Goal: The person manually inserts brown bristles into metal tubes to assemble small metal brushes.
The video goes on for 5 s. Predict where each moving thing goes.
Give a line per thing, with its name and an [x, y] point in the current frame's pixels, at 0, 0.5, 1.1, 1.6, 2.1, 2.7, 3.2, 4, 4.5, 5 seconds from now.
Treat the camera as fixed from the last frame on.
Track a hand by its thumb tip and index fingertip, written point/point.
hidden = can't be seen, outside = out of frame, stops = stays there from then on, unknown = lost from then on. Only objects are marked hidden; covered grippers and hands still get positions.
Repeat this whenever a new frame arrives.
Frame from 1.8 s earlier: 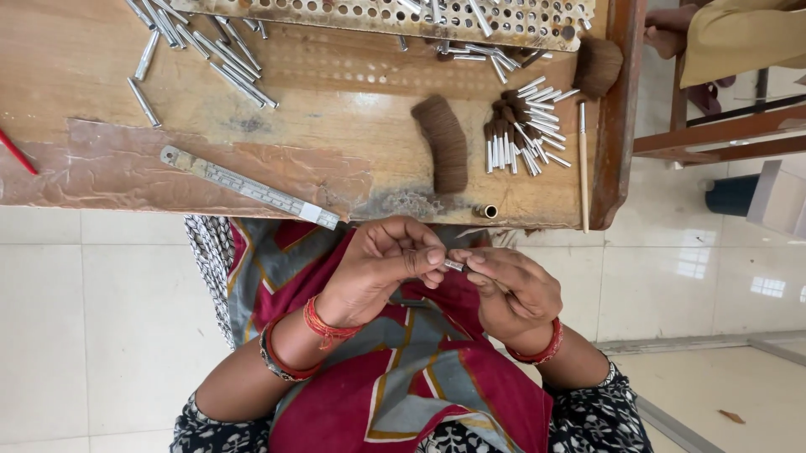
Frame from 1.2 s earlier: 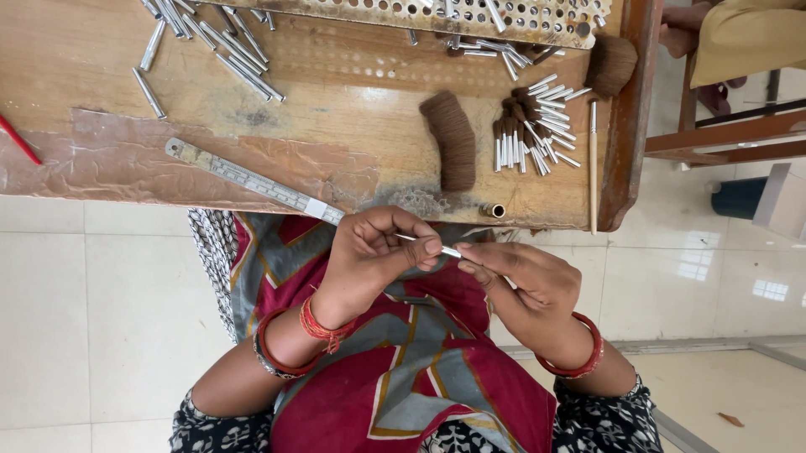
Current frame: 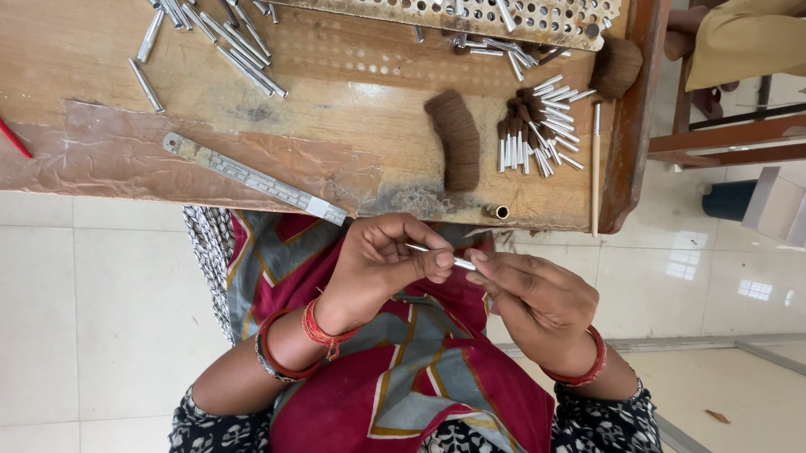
small silver metal tube: [460, 262] [461, 260] [489, 267] [512, 284] [456, 239] [422, 202] [439, 204] [452, 206] [470, 234] [473, 240]
wooden stick with metal tip: [596, 170] [596, 170] [596, 170] [596, 170] [596, 170] [614, 163] [502, 260] [601, 181] [590, 175] [590, 175]
left hand: [439, 258]/[440, 249] [439, 255]/[443, 248] [398, 199]/[403, 166] [404, 234]/[424, 224] [450, 242]/[462, 236] [420, 205]/[426, 195] [432, 207]/[434, 196] [449, 219]/[452, 200] [465, 245]/[467, 229] [468, 253]/[467, 238]
right hand: [489, 278]/[485, 254] [465, 279]/[485, 250] [497, 276]/[506, 268] [507, 288]/[521, 281] [490, 251]/[516, 231] [606, 182]/[625, 154] [488, 254]/[485, 231] [604, 210]/[606, 168] [480, 242]/[481, 226] [484, 235]/[489, 231]

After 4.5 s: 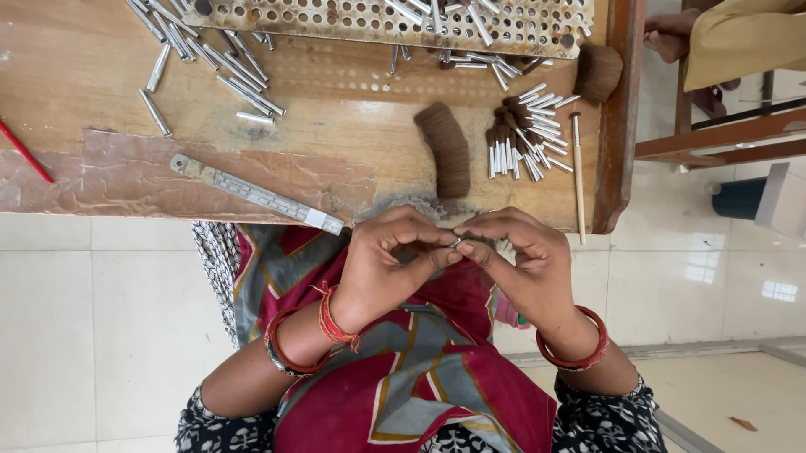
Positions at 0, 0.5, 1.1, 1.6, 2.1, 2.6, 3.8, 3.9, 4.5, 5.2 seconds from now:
small silver metal tube: [456, 242] [459, 247] [441, 248] [363, 250] [340, 244] [347, 254] [400, 273] [403, 271] hidden hidden
small tuft of brown bristles: hidden hidden hidden [348, 246] [326, 238] [333, 246] hidden hidden hidden hidden
left hand: [451, 253]/[452, 237] [455, 260]/[452, 246] [411, 282]/[411, 273] [296, 255]/[279, 227] [285, 257]/[279, 224] [330, 273]/[307, 249] [401, 288]/[396, 276] [405, 286]/[402, 275] [460, 159]/[462, 111] [457, 192]/[471, 110]
right hand: [466, 249]/[466, 234] [469, 242]/[474, 238] [447, 259]/[448, 244] [377, 260]/[369, 245] [356, 253]/[343, 239] [361, 266]/[357, 250] [408, 265]/[404, 263] [414, 263]/[409, 260] [497, 234]/[505, 194] [489, 223]/[472, 207]

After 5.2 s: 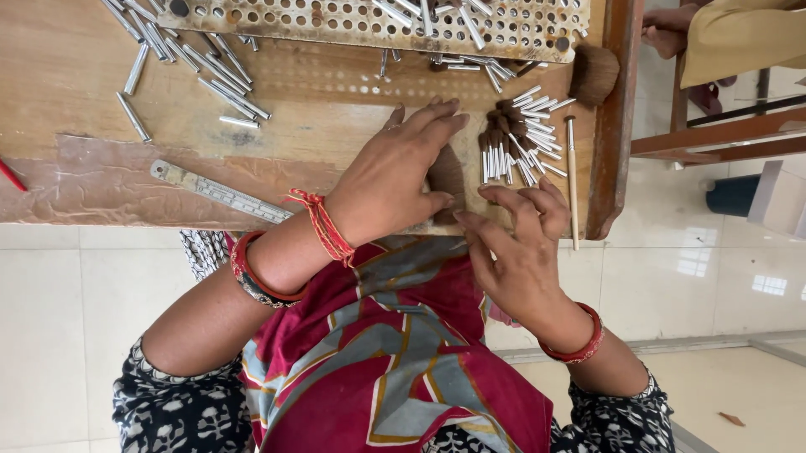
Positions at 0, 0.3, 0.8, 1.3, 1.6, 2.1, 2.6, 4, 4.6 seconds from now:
small brass cylindrical cup: [492, 209] [492, 209] [492, 209] [492, 209] [492, 209] [492, 209] [492, 209] [463, 244] [470, 230]
small tuft of brown bristles: hidden hidden [448, 227] [439, 226] [435, 241] [460, 263] [509, 246] [444, 246] hidden
left hand: [445, 200]/[458, 117] [447, 205]/[467, 113] [448, 205]/[462, 112] [430, 203]/[426, 135] [427, 251]/[424, 228] [456, 268]/[454, 268] [478, 247]/[470, 239] [453, 259]/[452, 222] [452, 253]/[448, 223]
right hand: [478, 231]/[460, 216] [464, 229]/[459, 220] [463, 235]/[460, 226] [462, 237]/[452, 219] [458, 247]/[456, 238] [462, 283]/[471, 252] [513, 255]/[521, 249] [467, 268]/[477, 236] [469, 239]/[471, 219]

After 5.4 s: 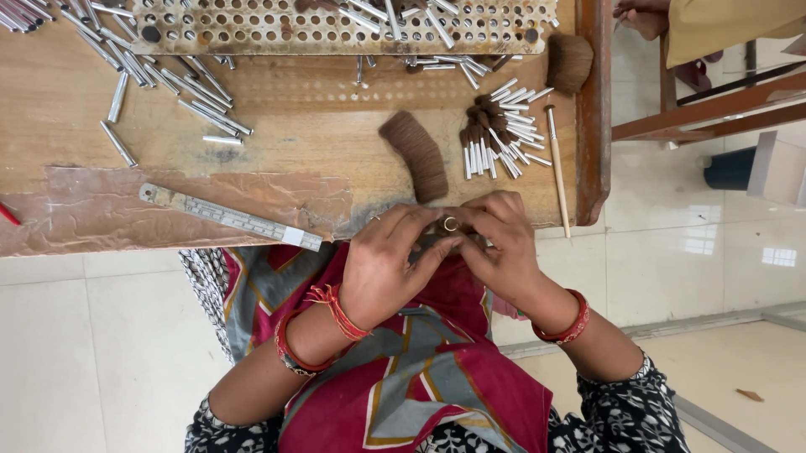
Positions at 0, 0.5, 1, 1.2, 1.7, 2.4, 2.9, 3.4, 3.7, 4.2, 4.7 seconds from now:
small silver metal tube: [222, 140] [222, 140] [222, 140] [222, 140] [222, 140] [222, 140] [222, 140] [312, 189] [369, 220] [438, 269] [428, 265]
small tuft of brown bristles: hidden hidden hidden hidden [453, 265] [435, 271] [422, 283] [428, 273] [427, 262] [442, 273] hidden
left hand: [450, 244]/[437, 215] [445, 234]/[438, 218] [444, 235]/[439, 218] [446, 238]/[438, 220] [439, 265]/[451, 272] [426, 270]/[428, 273] [416, 286]/[421, 287] [197, 157]/[191, 151] [345, 233]/[346, 221] [415, 261]/[415, 249] [408, 258]/[408, 252]
right hand: [463, 238]/[451, 213] [464, 238]/[458, 212] [453, 233]/[451, 211] [455, 228]/[451, 214] [467, 268]/[463, 258] [459, 283]/[448, 272] [445, 291]/[431, 274] [445, 274]/[439, 259] [458, 271]/[444, 259] [454, 271]/[453, 262] [438, 271]/[436, 257]

